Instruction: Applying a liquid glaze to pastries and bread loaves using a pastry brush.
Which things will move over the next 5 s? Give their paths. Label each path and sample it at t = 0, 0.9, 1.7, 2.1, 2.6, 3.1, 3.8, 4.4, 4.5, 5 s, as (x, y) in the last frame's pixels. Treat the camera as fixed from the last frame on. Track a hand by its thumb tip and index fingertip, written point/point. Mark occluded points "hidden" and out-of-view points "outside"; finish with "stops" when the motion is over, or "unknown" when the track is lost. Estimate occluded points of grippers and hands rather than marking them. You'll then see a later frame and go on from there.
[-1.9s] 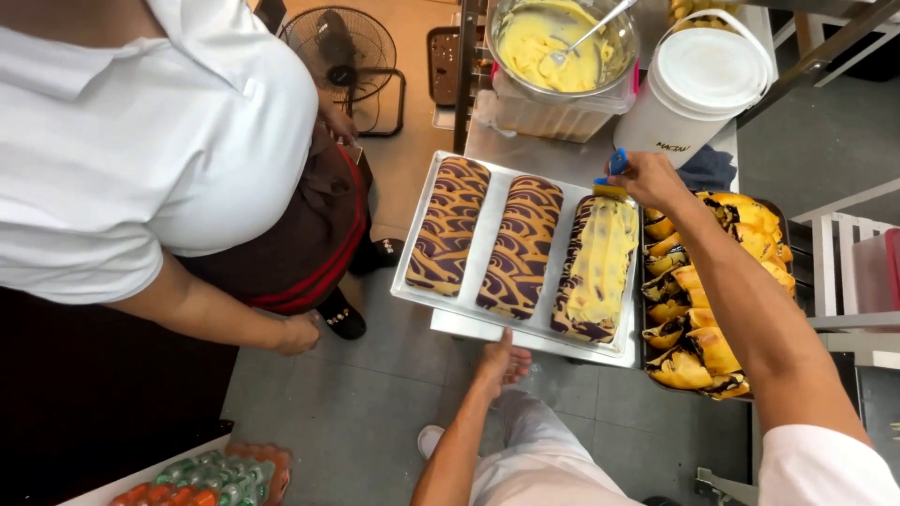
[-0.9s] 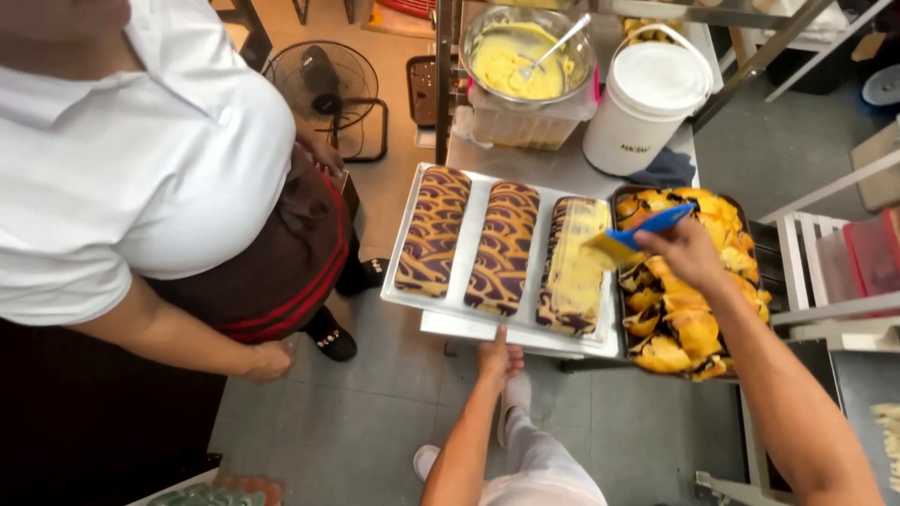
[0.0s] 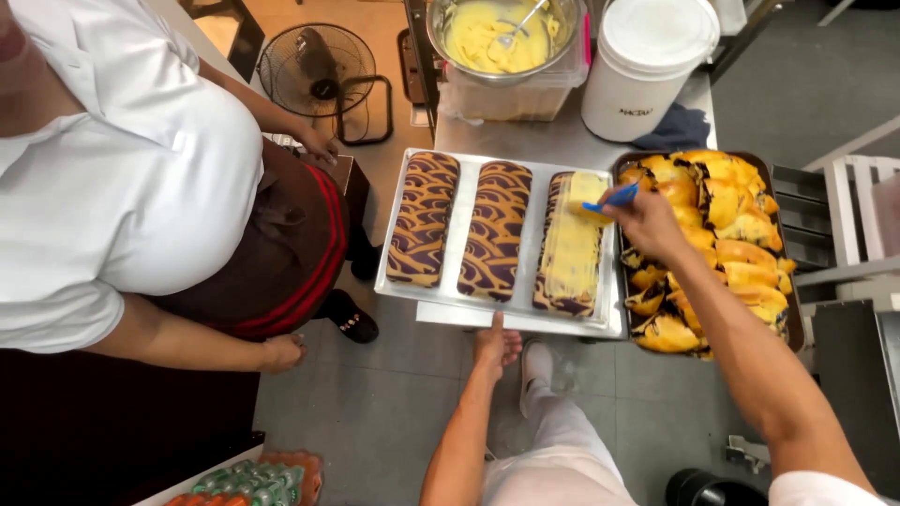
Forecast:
blue-handled pastry brush: (605, 204) (638, 245) (638, 273) (686, 242) (627, 282) (631, 268) (593, 335) (619, 158) (622, 177) (618, 252)
right hand: (601, 214)/(601, 205) (638, 250)/(629, 242) (632, 277)/(637, 268) (684, 240)/(691, 234) (622, 283)/(623, 280) (626, 270)/(626, 266) (588, 351)/(585, 341) (612, 161)/(612, 154) (622, 177)/(620, 170) (612, 260)/(614, 251)

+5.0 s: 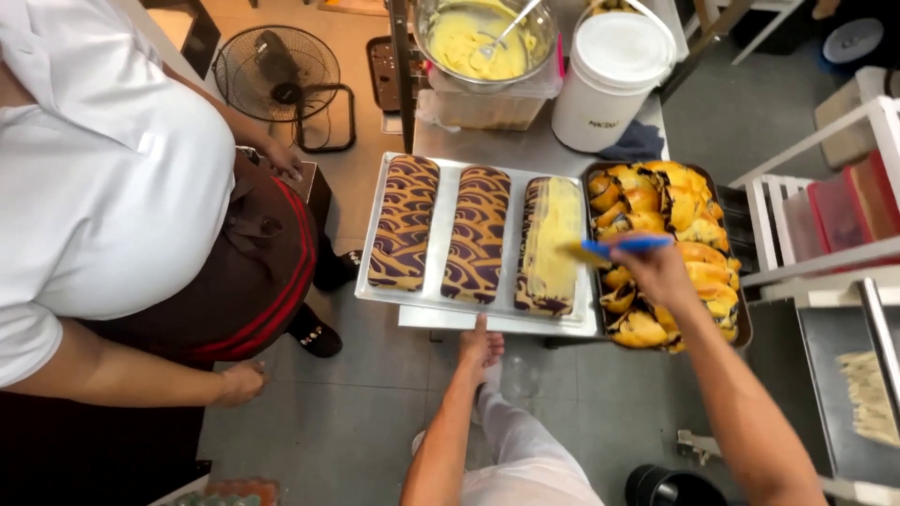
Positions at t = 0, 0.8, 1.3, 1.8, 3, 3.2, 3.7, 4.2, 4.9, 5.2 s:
blue-handled pastry brush: (607, 250) (554, 300) (516, 163) (514, 219) (527, 278) (544, 153) (541, 326) (603, 156) (606, 328) (597, 368)
right hand: (603, 257)/(604, 249) (553, 308)/(549, 301) (514, 167)/(515, 168) (523, 223)/(508, 223) (538, 283)/(516, 284) (544, 157)/(540, 153) (547, 333)/(537, 326) (603, 156)/(600, 153) (600, 332)/(598, 326) (592, 368)/(594, 364)

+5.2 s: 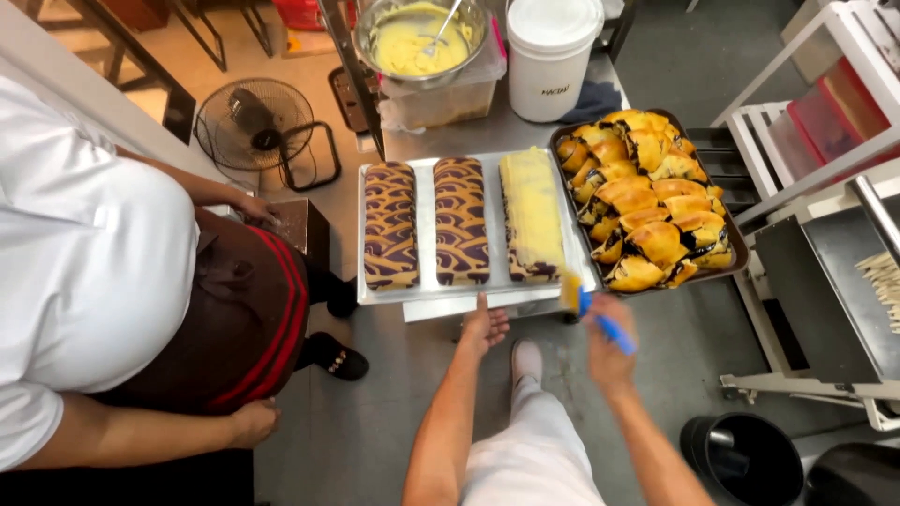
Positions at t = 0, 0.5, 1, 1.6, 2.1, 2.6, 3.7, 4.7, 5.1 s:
blue-handled pastry brush: (593, 312) (571, 226) (561, 222) (547, 99) (575, 96) (552, 88) (547, 236) (501, 217) (526, 218)
right hand: (589, 313)/(590, 309) (572, 221)/(577, 221) (561, 225)/(563, 221) (541, 95)/(548, 97) (563, 83)/(564, 80) (551, 90)/(547, 87) (546, 240)/(543, 233) (486, 227)/(509, 223) (516, 218)/(533, 219)

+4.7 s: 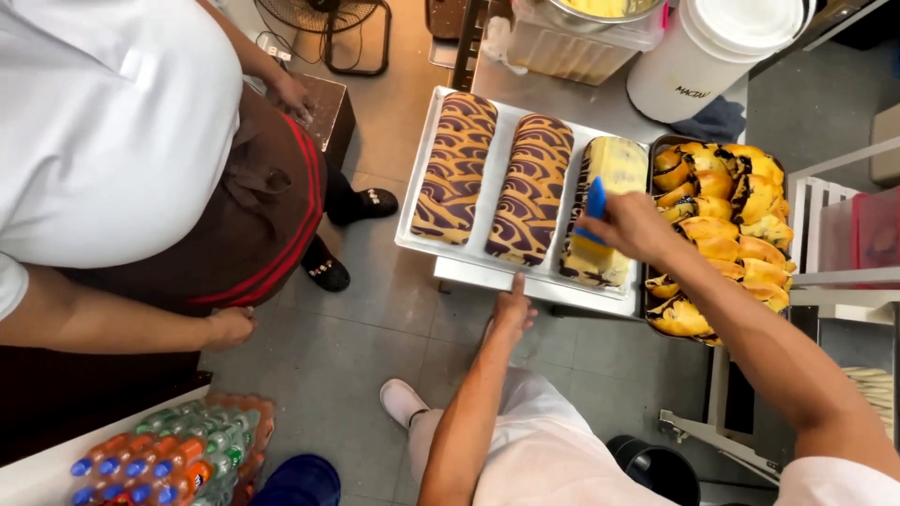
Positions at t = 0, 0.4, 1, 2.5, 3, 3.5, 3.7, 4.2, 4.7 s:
blue-handled pastry brush: (593, 221) (627, 237) (678, 263) (594, 186) (591, 149) (588, 174) (596, 130) (626, 80) (747, 104)
right hand: (573, 225)/(598, 230) (618, 233)/(632, 241) (677, 265)/(678, 255) (571, 191)/(588, 196) (578, 152)/(588, 152) (574, 181)/(582, 180) (585, 132)/(592, 132) (615, 70)/(626, 75) (732, 103)/(752, 97)

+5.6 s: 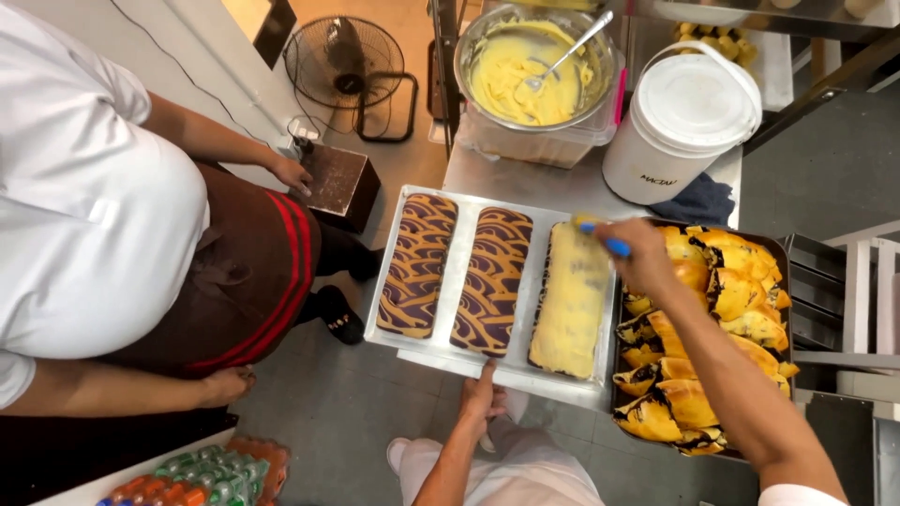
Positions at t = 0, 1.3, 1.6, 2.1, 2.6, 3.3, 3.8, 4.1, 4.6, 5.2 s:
blue-handled pastry brush: (600, 236) (636, 317) (609, 423) (610, 220) (571, 321) (555, 199) (532, 403) (540, 253) (510, 338) (564, 196)
left hand: (492, 359)/(498, 382) (496, 363)/(490, 377) (494, 361)/(493, 374) (490, 358)/(488, 374) (491, 359)/(488, 372) (485, 356)/(479, 371) (478, 364)/(473, 375) (479, 363)/(480, 378) (478, 359)/(480, 374) (480, 361)/(474, 374)
right hand: (601, 235)/(589, 231) (629, 320)/(632, 319) (606, 427)/(605, 429) (609, 227)/(610, 218) (584, 340)/(566, 324) (544, 205)/(547, 199) (541, 422)/(521, 410) (555, 266)/(543, 258) (515, 334)/(511, 333) (556, 198)/(557, 191)

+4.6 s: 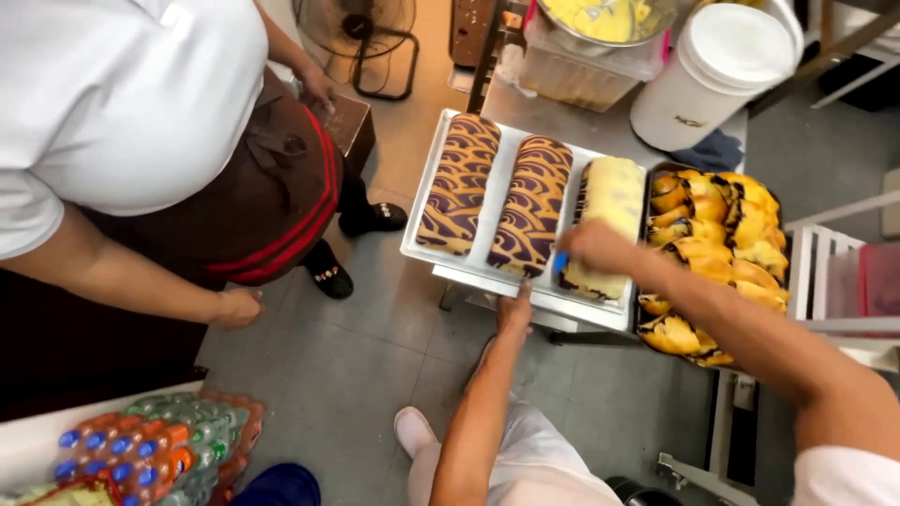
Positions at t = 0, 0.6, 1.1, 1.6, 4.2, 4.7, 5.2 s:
blue-handled pastry brush: (564, 259) (625, 125) (582, 320) (682, 135) (585, 349) (879, 78) outside
right hand: (570, 254)/(564, 255) (617, 126)/(618, 120) (591, 331)/(572, 322) (679, 139)/(681, 132) (587, 364)/(576, 355) (879, 81)/(884, 78) outside

